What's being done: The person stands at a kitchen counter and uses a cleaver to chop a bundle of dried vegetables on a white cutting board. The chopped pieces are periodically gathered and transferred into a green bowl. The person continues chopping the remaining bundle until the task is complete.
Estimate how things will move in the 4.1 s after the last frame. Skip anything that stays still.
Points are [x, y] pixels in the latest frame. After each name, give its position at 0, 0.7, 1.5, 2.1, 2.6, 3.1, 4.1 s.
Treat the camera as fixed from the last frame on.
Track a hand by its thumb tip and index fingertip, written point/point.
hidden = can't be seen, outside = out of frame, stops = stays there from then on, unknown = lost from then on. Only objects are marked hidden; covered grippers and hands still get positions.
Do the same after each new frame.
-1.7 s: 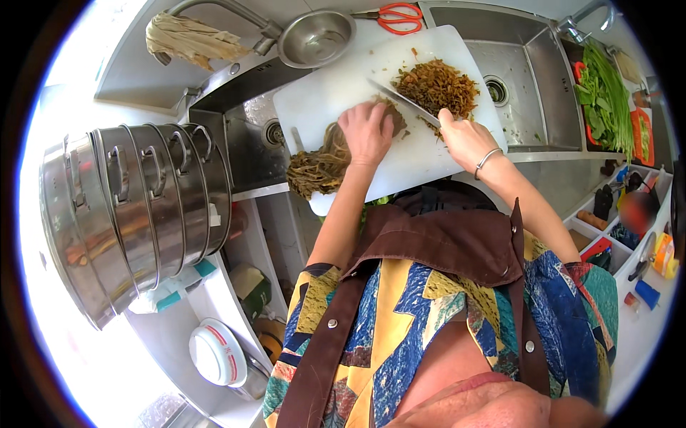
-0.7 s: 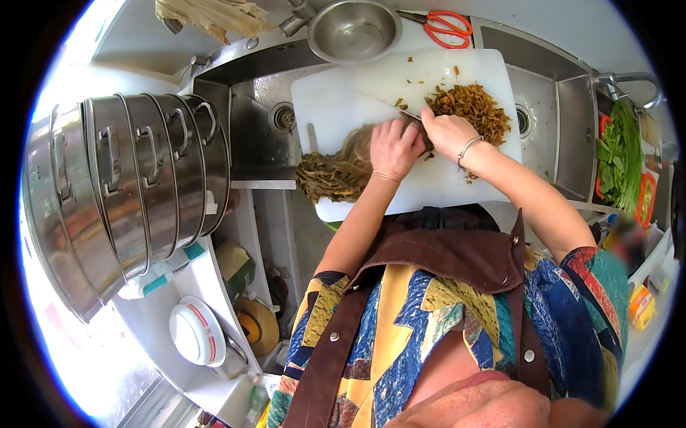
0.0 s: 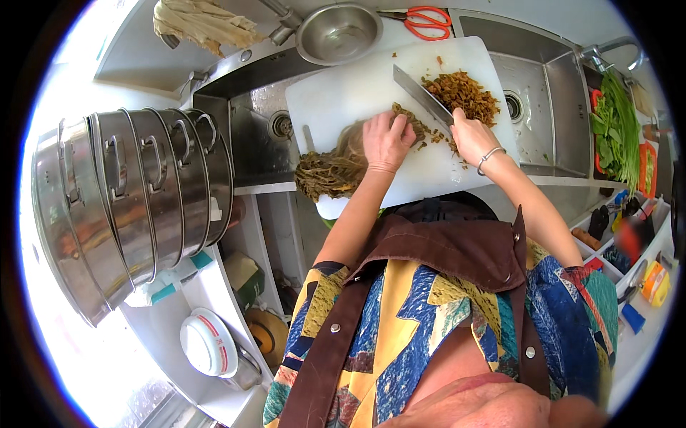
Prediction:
steel cleaver: [424, 97] [411, 113] [386, 102] [427, 116] [428, 124] [419, 101] [429, 126]
right hand: [458, 130]/[461, 126] [457, 131]/[458, 123] [432, 124]/[430, 116] [453, 157]/[461, 154] [450, 163]/[457, 159] [443, 136]/[451, 134] [452, 169]/[459, 166]

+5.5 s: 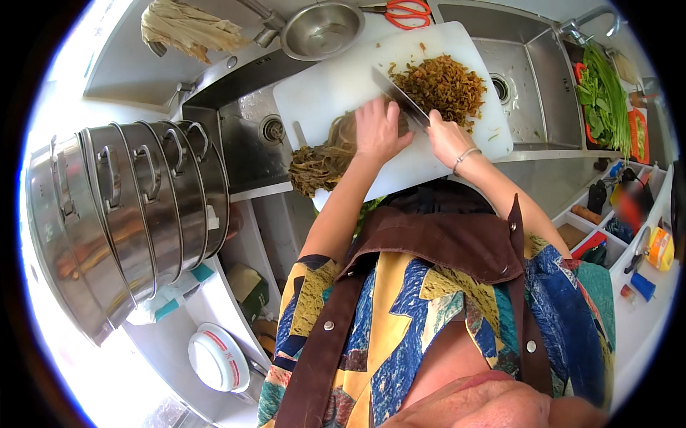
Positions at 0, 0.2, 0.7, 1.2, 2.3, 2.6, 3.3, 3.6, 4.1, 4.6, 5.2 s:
steel cleaver: [402, 97] [423, 99] [422, 94] [414, 97] [351, 160] [331, 150] [332, 151] [329, 152] [393, 114] [466, 108] [451, 111]
bundle of dried vegetables: [338, 150] [342, 148] [351, 154] [361, 153] [351, 152] [352, 149] [349, 157] [349, 157] [349, 157] [357, 141] [353, 143]
clump of dried vegetable leaves: hidden hidden hidden hidden [318, 181] [317, 180] [306, 194] [322, 176] [215, 198] hidden hidden
left hand: [407, 128]/[395, 107] [404, 127]/[390, 103] [421, 131]/[412, 105] [344, 188]/[323, 144] [349, 176]/[344, 173] [348, 174]/[343, 172] [304, 193]/[305, 177] [317, 187]/[316, 172] [221, 190]/[215, 170] [391, 116]/[377, 104] [397, 148]/[384, 95]
right hand: [430, 128]/[439, 125] [448, 131]/[456, 129] [447, 126]/[454, 121] [445, 134]/[453, 126] [386, 187]/[393, 180] [377, 177]/[380, 170] [372, 171]/[375, 165] [368, 171]/[372, 164] [427, 158]/[435, 146] [486, 154]/[494, 150] [479, 154]/[487, 150]

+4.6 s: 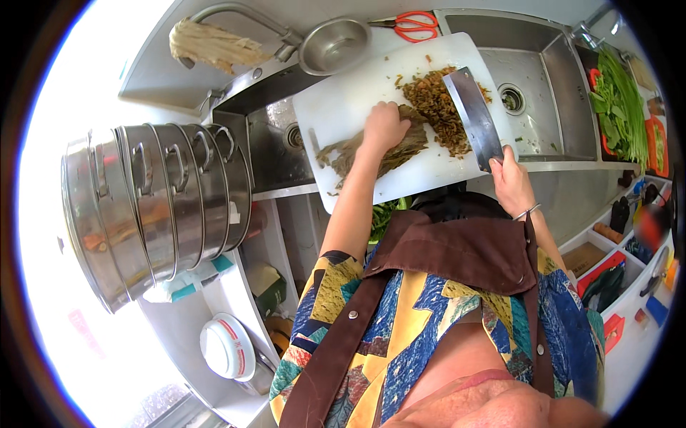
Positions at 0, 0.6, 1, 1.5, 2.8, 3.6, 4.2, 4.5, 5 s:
steel cleaver: [473, 116] [459, 119] [442, 123] [426, 112] [392, 107] [428, 116] [429, 129] [408, 99] [410, 95]
left hand: [405, 124]/[393, 113] [411, 155]/[398, 104] [401, 140]/[381, 96] [402, 131]/[402, 119] [404, 135]/[407, 125] [405, 140]/[403, 119] [408, 141]/[409, 124] [411, 141]/[412, 125] [412, 138]/[415, 124]
right hand: [492, 160]/[501, 156] [486, 160]/[494, 157] [472, 161]/[481, 157] [465, 151]/[468, 145] [431, 131]/[432, 127] [458, 156]/[464, 153] [450, 167]/[460, 166] [426, 139]/[437, 139] [428, 136]/[438, 136]

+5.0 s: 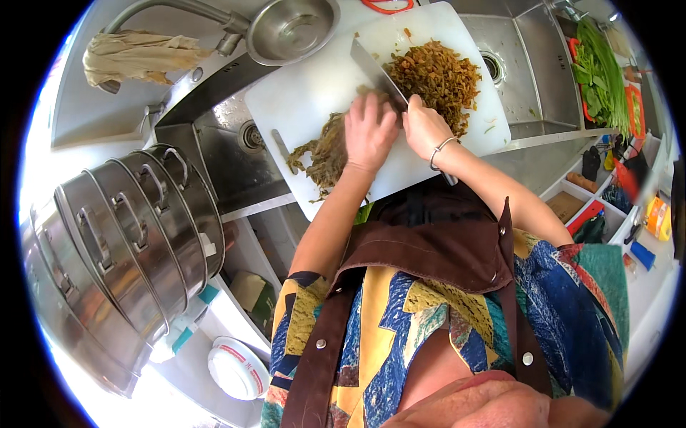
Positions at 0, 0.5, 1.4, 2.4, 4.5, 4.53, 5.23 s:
steel cleaver: [379, 74] [412, 91] [389, 108] [384, 102] [367, 100] [371, 103] [390, 94]
bundle of dried vegetables: [336, 144] [332, 138] [331, 145] [334, 153] [329, 154] [327, 156] [328, 146]
left hand: [388, 121]/[391, 106] [381, 119]/[384, 104] [381, 115]/[376, 109] [383, 117]/[380, 109] [386, 143]/[379, 111] [386, 144]/[379, 112] [382, 141]/[374, 108]
right hand: [406, 116]/[416, 114] [438, 126]/[448, 123] [449, 133]/[449, 126] [436, 125]/[437, 119] [415, 116]/[412, 107] [427, 121]/[423, 113] [441, 119]/[443, 112]

